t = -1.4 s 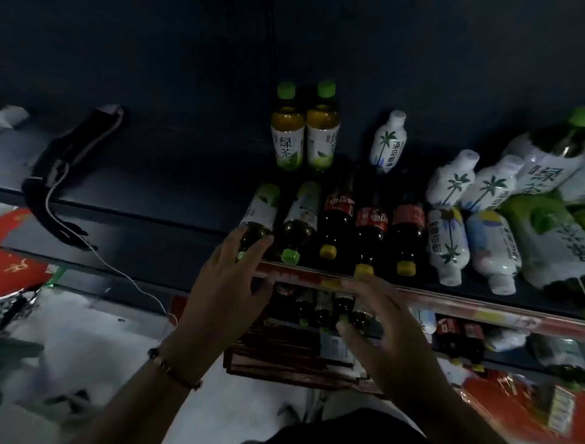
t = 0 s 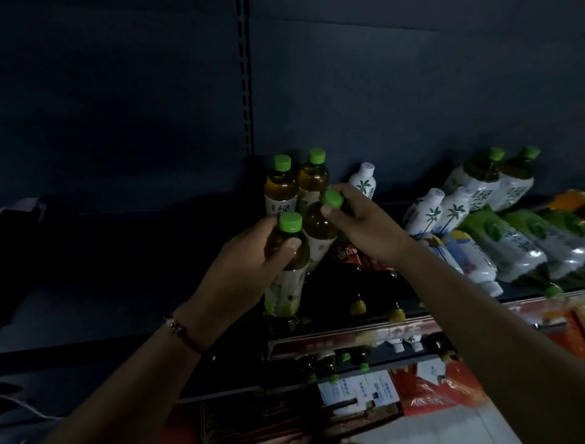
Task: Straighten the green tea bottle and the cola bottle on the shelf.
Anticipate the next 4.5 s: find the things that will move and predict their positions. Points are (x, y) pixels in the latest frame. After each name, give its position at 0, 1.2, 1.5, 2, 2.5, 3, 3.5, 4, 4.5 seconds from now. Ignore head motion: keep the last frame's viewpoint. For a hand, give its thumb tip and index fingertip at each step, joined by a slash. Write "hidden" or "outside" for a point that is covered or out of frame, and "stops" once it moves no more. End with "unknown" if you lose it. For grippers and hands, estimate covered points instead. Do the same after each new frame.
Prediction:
yellow-capped cola bottle: (351, 270) (351, 270) (354, 264) (383, 262) (384, 234) (377, 241) (375, 240) stops
yellow-capped cola bottle: (388, 284) (388, 284) (394, 268) (411, 222) (405, 217) (413, 219) stops
yellow-capped cola bottle: (433, 265) (433, 265) (433, 265) (433, 265) (433, 265) (433, 265) (433, 265) (412, 260) (415, 263)
white coconut drink bottle: (439, 252) (439, 252) (439, 252) (439, 252) (439, 252) (439, 252) (439, 252) (439, 256) (472, 270)
left hand: (296, 237)/(299, 222) (361, 314)/(371, 263) (370, 309)/(377, 271) (407, 281)/(381, 249) (410, 200)/(383, 179) (406, 224)/(382, 182) (428, 241)/(426, 202) (443, 302)/(438, 259) (446, 304)/(444, 261)
right hand: (321, 209)/(318, 195) (390, 342)/(374, 305) (400, 319)/(395, 307) (414, 188)/(411, 171) (398, 192)/(401, 169) (409, 195)/(416, 171) (451, 236)/(449, 206) (463, 300)/(449, 263) (491, 245)/(477, 231)

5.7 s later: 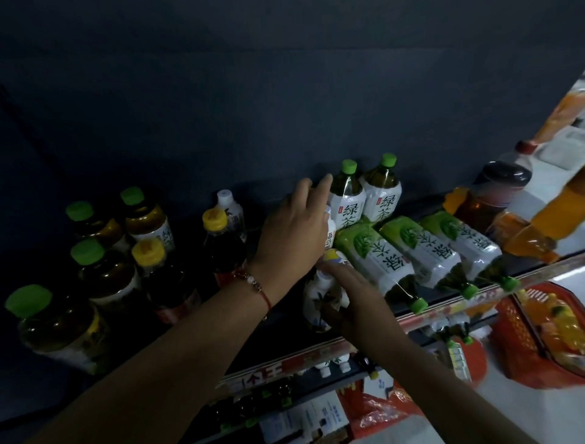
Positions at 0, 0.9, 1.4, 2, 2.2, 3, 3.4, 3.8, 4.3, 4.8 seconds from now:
white coconut drink bottle: (336, 265) (336, 265) (351, 286) (375, 284) (374, 285) (355, 279) stops
large green tea bottle: (377, 261) (377, 261) (398, 251) (362, 231) stops
large green tea bottle: (424, 254) (424, 254) (424, 254) (424, 254) (424, 254) (424, 254) (429, 250) (458, 233) (435, 228) (437, 223)
large green tea bottle: (466, 245) (466, 245) (466, 245) (466, 245) (466, 245) (466, 245) (468, 244) (501, 247) (487, 235) (477, 230)
left hand: (322, 214)/(323, 178) (369, 327)/(364, 268) (370, 323)/(362, 276) (397, 263)/(368, 247) (390, 259)/(362, 251) (465, 311)/(459, 263) (470, 291)/(459, 255) (482, 215)/(468, 202) (451, 202)/(431, 184) (499, 221)/(496, 191)
right hand: (327, 307)/(317, 262) (406, 307)/(391, 257) (430, 249)/(403, 226) (368, 207)/(359, 185) (369, 208)/(359, 182) (483, 289)/(497, 243) (494, 287)/(496, 240) (541, 268)/(524, 228) (508, 208)/(498, 198) (508, 208)/(497, 195)

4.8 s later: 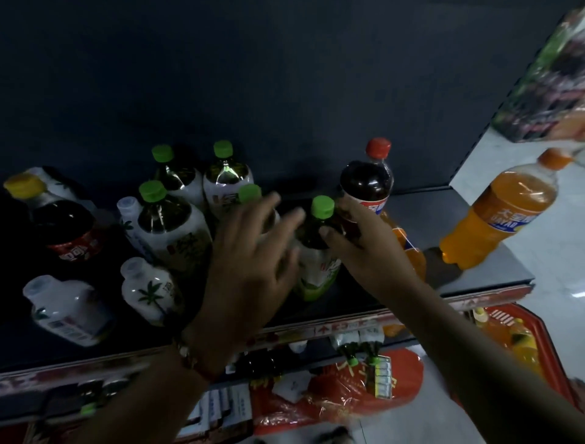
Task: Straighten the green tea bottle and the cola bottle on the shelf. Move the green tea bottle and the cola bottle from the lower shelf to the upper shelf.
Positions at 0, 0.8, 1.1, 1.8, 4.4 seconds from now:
orange soda bottle: (407, 249) (399, 240) (472, 228) (447, 220) hidden
left hand: (294, 245)/(293, 205) (425, 301)/(436, 261) (519, 235)/(491, 200) (491, 183)/(459, 176) (261, 389)/(262, 353)
right hand: (323, 229)/(321, 210) (524, 197)/(552, 146) (521, 197)/(556, 144) (520, 203)/(560, 146) (275, 385)/(275, 354)

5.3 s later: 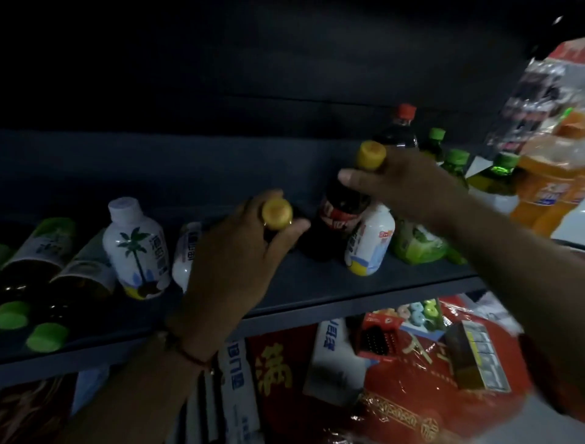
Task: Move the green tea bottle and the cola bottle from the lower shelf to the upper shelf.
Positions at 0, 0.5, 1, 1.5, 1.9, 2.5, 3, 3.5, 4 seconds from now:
yellow-capped cola bottle: (277, 229) (295, 201) (293, 195) stops
yellow-capped cola bottle: (346, 201) (336, 196) (339, 185) (339, 185) (339, 185) (339, 185) (339, 185) hidden hidden
white coconut drink bottle: (187, 255) (187, 255) (193, 254) (198, 253) (193, 284) (203, 266) (193, 247) stops
white coconut drink bottle: (246, 257) (246, 257) (246, 257) (236, 253) (252, 263) (250, 255) (254, 247) stops
small green tea bottle: (78, 288) (78, 288) (78, 288) (78, 288) (78, 288) (78, 288) (78, 288) (83, 270) (41, 285)
left hand: (306, 219)/(285, 200) (326, 145)/(288, 148) (255, 245)/(232, 197) (200, 299)/(206, 262) (191, 288)/(182, 255) (212, 226)/(205, 210) (31, 340)/outside (32, 333)/(16, 290) outside
right hand: (340, 174)/(356, 183) (328, 146)/(338, 147) (294, 229)/(299, 185) (234, 283)/(230, 237) (240, 232)/(239, 234) (240, 214)/(240, 185) (50, 351)/(52, 272) (59, 348)/(47, 300) outside

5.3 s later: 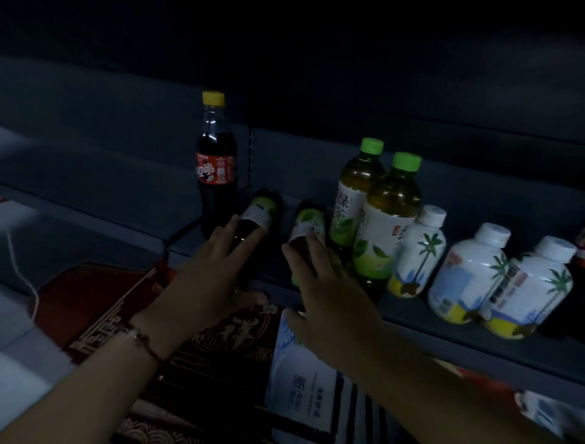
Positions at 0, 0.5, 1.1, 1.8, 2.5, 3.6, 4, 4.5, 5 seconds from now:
small green tea bottle: (254, 220) (238, 228) (247, 193) (230, 206) hidden outside outside stops
small green tea bottle: (307, 233) (296, 236) (278, 213) (284, 218) hidden outside outside stops
left hand: (266, 295)/(263, 228) (220, 259)/(219, 220) (264, 137)/(250, 124) (258, 168)/(241, 161) unknown
right hand: (281, 302)/(285, 239) (287, 268)/(288, 229) (283, 129)/(290, 136) (254, 213)/(269, 190) unknown

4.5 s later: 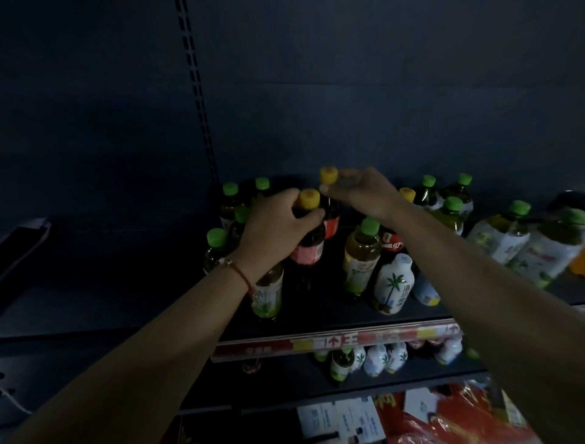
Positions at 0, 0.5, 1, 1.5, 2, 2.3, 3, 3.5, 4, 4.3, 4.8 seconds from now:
yellow-capped cola bottle: (308, 240) (300, 315) (306, 435) (284, 385) (281, 369) stops
yellow-capped cola bottle: (330, 211) (383, 282) (352, 431) (311, 382) (301, 369) (303, 365) stops
small green tea bottle: (326, 339) (326, 339) (326, 339) (326, 339) (326, 339) (326, 339) (327, 335) (339, 368) (337, 425) outside (305, 324)
small green tea bottle: (342, 363) (342, 363) (342, 363) (342, 363) (342, 363) (342, 363) (343, 362) (363, 400) outside outside (417, 318)
left hand: (325, 208)/(311, 214) (297, 245)/(301, 263) (307, 409)/(301, 403) (294, 377)/(287, 378) (289, 362)/(279, 351) (304, 388)/(297, 365) (336, 345)/(334, 325) (352, 366)/(339, 352) (336, 394)/(326, 387) (318, 390)/(318, 386) (318, 267)/(308, 260)
right hand: (322, 188)/(320, 185) (401, 212)/(386, 204) (351, 407)/(350, 402) (304, 367)/(307, 365) (292, 359)/(296, 351) (314, 368)/(316, 353) (335, 359)/(342, 346) (356, 402)/(363, 387) (395, 430)/(397, 414) outside/(426, 439) (401, 306)/(414, 267)

